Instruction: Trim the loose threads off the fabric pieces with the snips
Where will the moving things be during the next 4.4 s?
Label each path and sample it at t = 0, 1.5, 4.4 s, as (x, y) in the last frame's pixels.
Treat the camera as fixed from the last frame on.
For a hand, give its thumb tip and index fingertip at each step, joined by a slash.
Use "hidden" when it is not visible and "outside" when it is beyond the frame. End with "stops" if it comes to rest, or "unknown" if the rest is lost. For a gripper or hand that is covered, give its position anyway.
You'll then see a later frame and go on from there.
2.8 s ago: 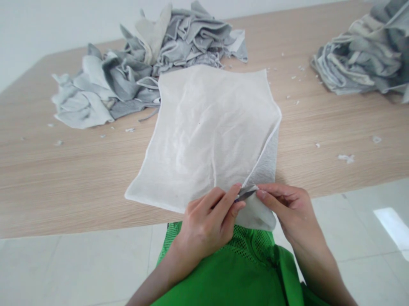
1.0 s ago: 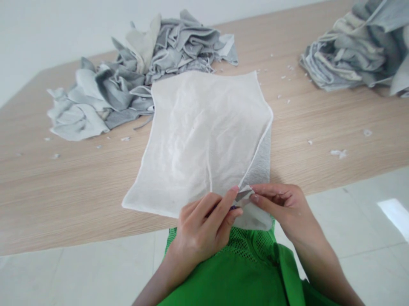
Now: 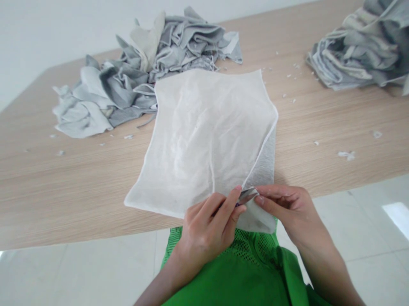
purple-handled thread snips: (240, 200) (228, 198) (82, 156)
left hand: (240, 207)/(240, 190) (233, 202)/(236, 186) (74, 156)/(107, 150)

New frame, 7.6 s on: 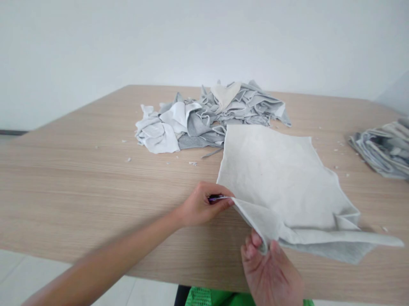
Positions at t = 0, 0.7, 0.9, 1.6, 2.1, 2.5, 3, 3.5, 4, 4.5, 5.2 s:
off-white fabric piece: (279, 189) (282, 183) (283, 182) (284, 179) (283, 179) (285, 179) (286, 176) (292, 175) (293, 171) (296, 170) (296, 172)
purple-handled thread snips: (219, 199) (218, 198) (217, 196) (215, 192) (215, 194) (215, 195) (217, 198) (224, 203) (283, 201) (274, 206) (281, 209)
left hand: (234, 202)/(236, 205) (233, 201)/(234, 206) (232, 200)/(233, 204) (231, 196)/(231, 200) (232, 198)/(228, 204) (230, 198)/(230, 203) (232, 203)/(230, 211) (233, 213)/(246, 193) (283, 206)/(284, 187) (271, 209)/(274, 192) (279, 213)/(281, 197)
right hand: (272, 242)/(264, 235) (281, 231)/(274, 238) (290, 227)/(281, 228) (292, 236)/(286, 219) (278, 233)/(281, 220) (297, 223)/(290, 213) (298, 223)/(303, 208) (292, 202)/(287, 204) (288, 198)/(284, 203) (293, 204)/(289, 200) (288, 202)/(281, 204)

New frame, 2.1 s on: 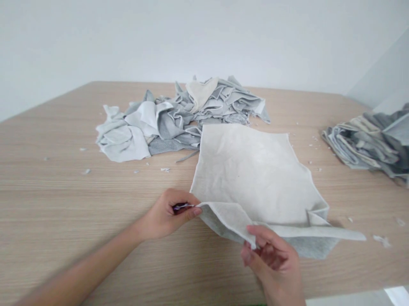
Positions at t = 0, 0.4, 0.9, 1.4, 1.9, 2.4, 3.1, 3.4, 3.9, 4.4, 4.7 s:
off-white fabric piece: (254, 184) (256, 185) (257, 182) (261, 181) (263, 176) (266, 175) (267, 177) stops
purple-handled thread snips: (183, 207) (183, 208) (185, 212) (183, 223) (248, 215) (242, 218) (248, 220) (247, 221) (249, 220) (251, 222) (252, 222)
left hand: (201, 209)/(199, 215) (200, 210)/(202, 215) (202, 215)/(200, 224) (195, 233)/(212, 206) (246, 221)/(251, 196) (239, 221)/(243, 201) (246, 226)/(250, 206) (243, 223)/(251, 203) (248, 226)/(252, 206) (248, 228)/(254, 208) (251, 229)/(255, 209)
right hand: (244, 248)/(250, 231) (265, 234)/(257, 225) (264, 235)/(267, 220) (258, 213)/(255, 213) (255, 209)/(253, 213) (259, 214)/(257, 209) (255, 213)/(250, 213) (257, 215)/(255, 216) (257, 223)/(259, 218) (256, 225)/(259, 222) (257, 223)/(258, 226)

